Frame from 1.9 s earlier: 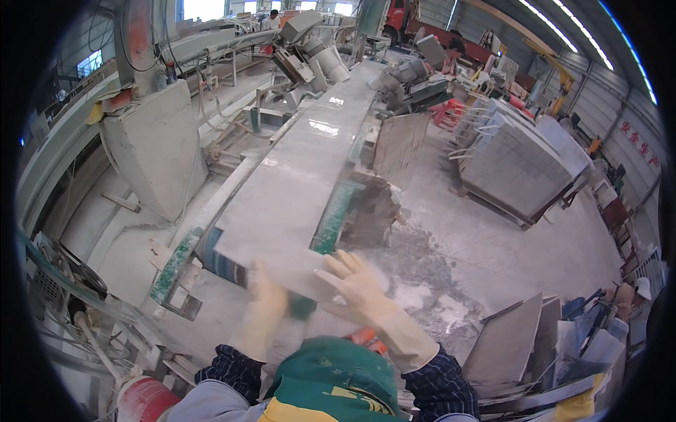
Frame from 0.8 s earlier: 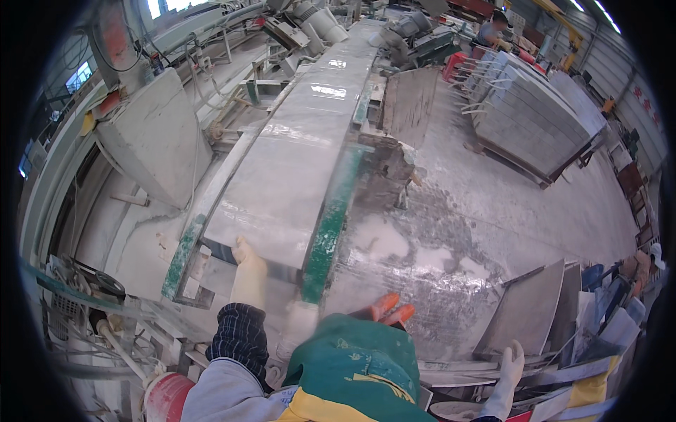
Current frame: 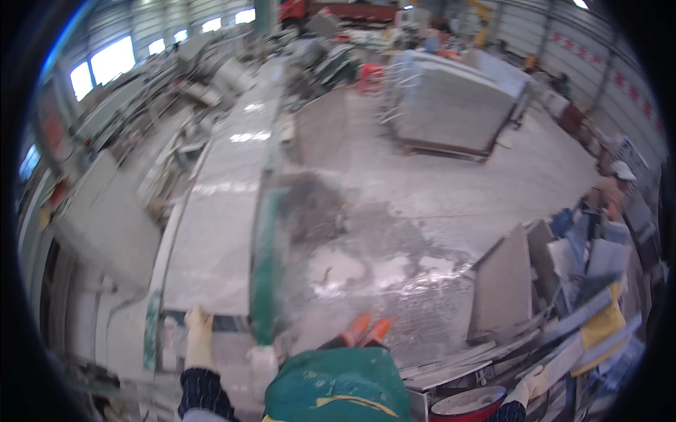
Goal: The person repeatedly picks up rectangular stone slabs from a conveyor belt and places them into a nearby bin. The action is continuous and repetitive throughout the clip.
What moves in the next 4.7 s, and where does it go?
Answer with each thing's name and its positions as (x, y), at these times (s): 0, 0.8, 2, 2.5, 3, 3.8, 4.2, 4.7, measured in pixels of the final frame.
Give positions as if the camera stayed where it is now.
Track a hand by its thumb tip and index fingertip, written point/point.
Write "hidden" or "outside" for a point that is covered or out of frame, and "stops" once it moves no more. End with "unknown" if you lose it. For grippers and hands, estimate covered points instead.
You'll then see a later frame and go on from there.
narrow grey stone slab: (206, 295) (204, 290) (205, 288) (206, 286) (207, 286) (207, 282) (207, 272) (207, 272)
left hand: (196, 302)/(195, 299) (212, 309)/(210, 270) (234, 266)/(217, 251) (234, 263)/(218, 249) (235, 261)/(219, 246) (235, 258)/(219, 243) (272, 269)/(264, 245) (299, 310)/(301, 296)
right hand: (540, 367)/(546, 367) (540, 366)/(545, 370) (534, 374)/(541, 376) (529, 377)/(538, 379) (525, 380)/(534, 381) (526, 381)/(537, 385) (536, 372)/(546, 373) (534, 371)/(546, 371)

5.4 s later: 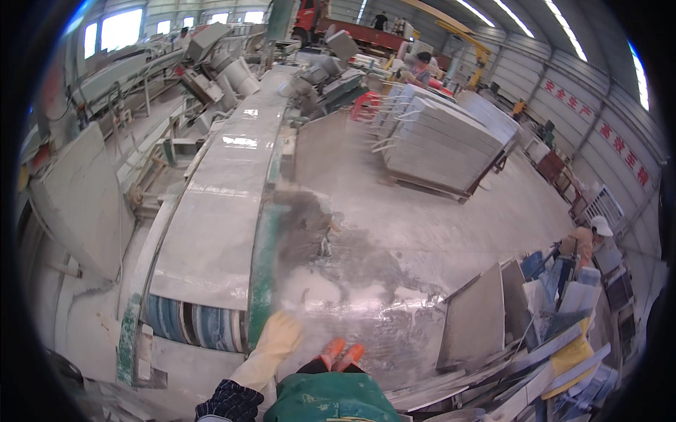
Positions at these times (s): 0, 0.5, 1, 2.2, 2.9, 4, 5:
narrow grey stone slab: (524, 394) (505, 322) (221, 326) (191, 308) (199, 308) (198, 304) (199, 299)
left hand: (301, 336)/(302, 326) (314, 320)/(315, 310) (201, 315)/(210, 311) (170, 300)/(178, 307) (190, 330)/(178, 319) (222, 281)/(205, 261) (223, 276)/(206, 256)
right hand: (487, 413)/(505, 408) (487, 358)/(505, 338) (286, 350)/(270, 326) (490, 379)/(492, 374) (518, 393)/(526, 394) (506, 400)/(516, 398) (501, 400)/(508, 401)

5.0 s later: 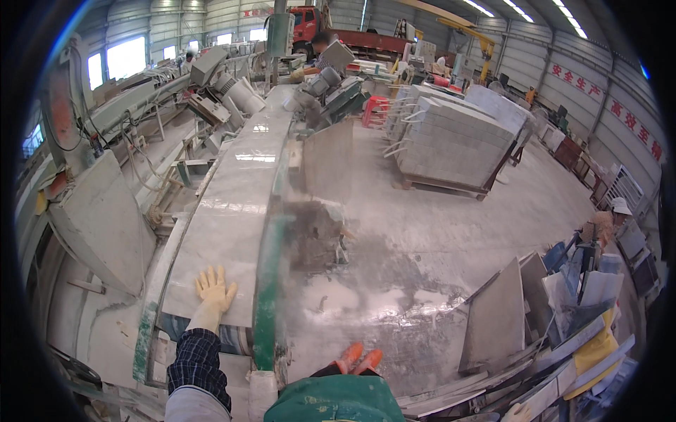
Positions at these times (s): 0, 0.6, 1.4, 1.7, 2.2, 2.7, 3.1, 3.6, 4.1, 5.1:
narrow grey stone slab: (547, 392) (547, 392) (547, 392) (547, 392) (544, 395) (551, 340) (299, 296) (197, 327) (204, 322) (208, 316)
left hand: (234, 285)/(219, 267) (259, 289)/(252, 266) (286, 325)/(288, 308) (291, 326)/(292, 310) (297, 326)/(295, 311) (306, 315)/(304, 303) (288, 314)/(298, 301) (195, 332)/(188, 321) (203, 324)/(198, 315) (207, 333)/(199, 331)
right hand: (519, 403)/(527, 404) (530, 395)/(539, 396) (528, 399)/(535, 401) (501, 413)/(516, 411) (501, 415)/(526, 409) (538, 359)/(550, 348) (347, 347)/(330, 306) (433, 322)/(435, 305) (523, 370)/(527, 364) (525, 379)/(532, 372)

